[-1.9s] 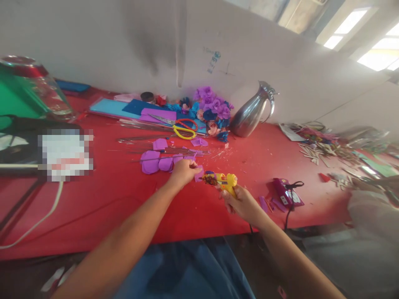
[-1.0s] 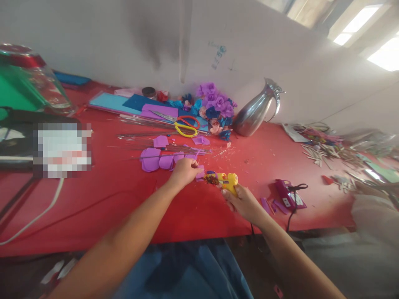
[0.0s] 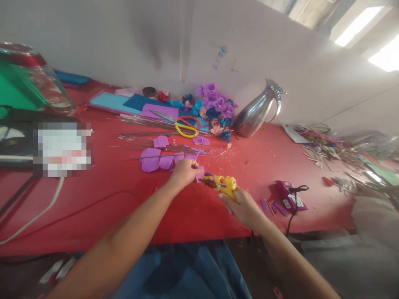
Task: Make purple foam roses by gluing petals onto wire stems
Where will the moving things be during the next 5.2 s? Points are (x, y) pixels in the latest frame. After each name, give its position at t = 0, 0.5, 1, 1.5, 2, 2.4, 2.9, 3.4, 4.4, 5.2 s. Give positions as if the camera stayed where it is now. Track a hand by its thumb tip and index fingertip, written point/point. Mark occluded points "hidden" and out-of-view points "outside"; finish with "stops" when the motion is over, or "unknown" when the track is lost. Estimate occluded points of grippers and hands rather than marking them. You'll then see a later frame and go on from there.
yellow hot glue gun: (224, 185) (226, 186) (231, 184) (242, 155) stops
wire stem with purple rolled bud: (197, 155) (197, 155) (197, 155) (196, 152) (189, 149) (185, 140) (200, 147) stops
purple foam petal: (200, 173) (200, 174) (201, 174) (202, 170) (195, 153) (205, 146) (210, 145) (207, 146) (205, 149) (207, 150)
left hand: (202, 171)/(199, 174) (202, 171)/(199, 174) (201, 171)/(199, 174) (203, 165)/(199, 168) (197, 160)/(195, 161) (188, 145)/(190, 146) (201, 150)/(196, 153) (203, 153)/(198, 151) (203, 155)/(198, 155) (203, 154)/(199, 157)
right hand: (219, 194)/(227, 205) (220, 195)/(228, 205) (224, 192)/(227, 200) (237, 162)/(241, 161) (196, 156)/(192, 161) (211, 141)/(206, 145) (216, 141)/(214, 142) (215, 141)/(211, 144) (211, 144)/(206, 146) (207, 149)/(204, 152)

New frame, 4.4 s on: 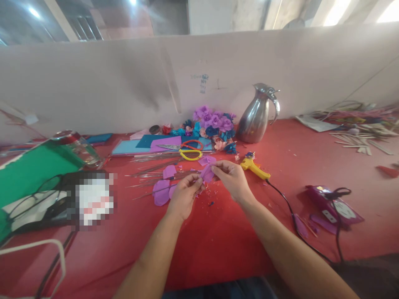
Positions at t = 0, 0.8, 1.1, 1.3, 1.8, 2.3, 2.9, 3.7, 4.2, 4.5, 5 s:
purple foam petal: (208, 173) (209, 173) (209, 175) (209, 175) (210, 173) (211, 172) (210, 174) (195, 168) (194, 169) (193, 170) (190, 171)
left hand: (206, 180)/(203, 180) (206, 179)/(204, 181) (204, 177)/(203, 180) (206, 180)/(203, 184) (206, 177)/(206, 182) (207, 178)/(207, 180) (206, 181)/(205, 183) (198, 175)/(197, 176) (196, 177)/(195, 178) (196, 177)/(195, 178) (198, 179)/(194, 183)
right hand: (212, 167)/(209, 169) (208, 173)/(207, 176) (208, 175)/(207, 176) (208, 175)/(207, 177) (208, 173)/(207, 177) (208, 177)/(209, 180) (208, 178)/(207, 179) (200, 185)/(196, 185) (199, 185)/(197, 187) (200, 185)/(197, 187) (200, 187)/(199, 190)

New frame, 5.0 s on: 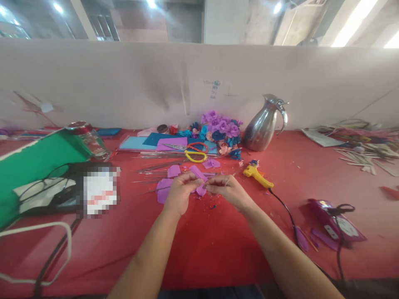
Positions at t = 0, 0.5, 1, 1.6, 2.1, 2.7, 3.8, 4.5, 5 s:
wire stem with purple rolled bud: (202, 177) (201, 176) (199, 177) (197, 174) (201, 175) (201, 171) (200, 172) (190, 167) (155, 159)
left hand: (205, 181)/(200, 184) (204, 181)/(201, 182) (205, 182)/(202, 184) (207, 182)/(205, 184) (207, 183)/(207, 183) (205, 179)/(203, 181) (208, 182)/(205, 182) (198, 176)/(196, 177) (163, 164)/(162, 168)

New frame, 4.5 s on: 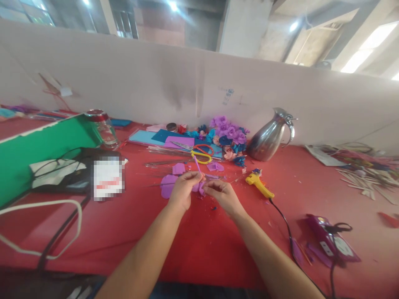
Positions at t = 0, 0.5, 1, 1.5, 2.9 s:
wire stem with purple rolled bud: (198, 166) (166, 154) (162, 155) (168, 160) (184, 172)
left hand: (205, 176)/(203, 176) (173, 160)/(171, 164) (172, 160)/(170, 164) (180, 162)/(177, 165) (186, 181)/(183, 176)
right hand: (203, 188)/(203, 191) (214, 185)/(213, 189) (189, 195)/(187, 194) (189, 192)/(187, 195) (191, 181)/(192, 180)

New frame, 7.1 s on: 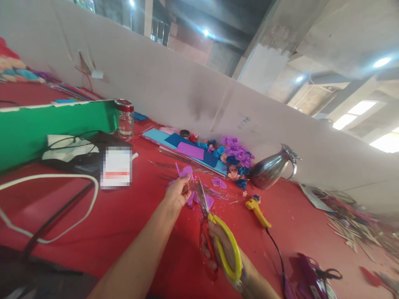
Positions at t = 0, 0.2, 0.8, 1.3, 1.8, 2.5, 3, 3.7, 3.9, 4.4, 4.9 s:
yellow hot glue gun: (257, 212) (257, 212) (257, 212) (257, 212) (257, 212) (257, 212) (257, 212) (257, 212) (257, 212) (257, 203) (277, 216)
red and yellow scissors: (212, 228) (211, 225) (211, 222) (211, 221) (211, 222) (210, 167) (214, 167) stops
wire stem with purple rolled bud: (178, 169) (178, 169) (178, 170) (179, 168) (179, 169) (178, 163) (195, 177) (209, 178) (213, 178) (228, 190) (218, 201)
purple foam petal: (187, 173) (188, 173) (190, 173) (190, 174) (190, 174) (188, 170) (194, 188) (218, 192) (219, 191) (229, 208) (224, 216)
left hand: (193, 174)/(184, 180) (193, 176)/(185, 180) (193, 176)/(187, 181) (195, 177)/(188, 179) (194, 178)/(188, 180) (192, 173)/(186, 172) (193, 194)/(192, 184) (218, 193)/(215, 191) (223, 193)/(219, 190) (231, 203)/(229, 203) (224, 209)/(222, 213)
right hand: (209, 218)/(201, 234) (209, 218)/(201, 235) (208, 211)/(200, 230) (208, 210)/(201, 221) (210, 217)/(204, 223) (210, 167)/(211, 161) (200, 189)/(195, 187) (217, 198)/(218, 196) (220, 199)/(217, 197) (260, 216)/(262, 208) (266, 218)/(264, 221)

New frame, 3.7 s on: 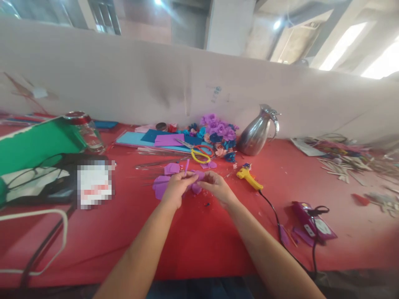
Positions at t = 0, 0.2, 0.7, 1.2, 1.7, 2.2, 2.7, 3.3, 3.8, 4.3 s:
yellow hot glue gun: (248, 177) (248, 177) (245, 173) (262, 180) (245, 203) (241, 201) (242, 198) (244, 187) (244, 177) (244, 177)
wire stem with purple rolled bud: (187, 166) (190, 165) (211, 171) (207, 184) (211, 183) (210, 184) (211, 183) (214, 183) (210, 175) (204, 160)
purple foam petal: (199, 176) (200, 175) (216, 187) (215, 195) (215, 194) (215, 193) (215, 193) (215, 195) (209, 182) (220, 165)
left hand: (200, 177)/(197, 176) (204, 176)/(200, 174) (216, 182)/(215, 183) (214, 189)/(213, 193) (213, 194)/(211, 195) (214, 196)/(212, 195) (214, 196)/(213, 194) (213, 197)/(212, 194) (212, 189)/(209, 180) (201, 166)/(203, 171)
right hand: (198, 183)/(200, 180) (202, 183)/(200, 181) (251, 184)/(252, 176) (252, 185)/(253, 188) (241, 211)/(243, 220) (237, 209)/(248, 223) (237, 206)/(248, 220) (239, 192)/(244, 194) (215, 183)/(210, 183) (226, 163)/(226, 164)

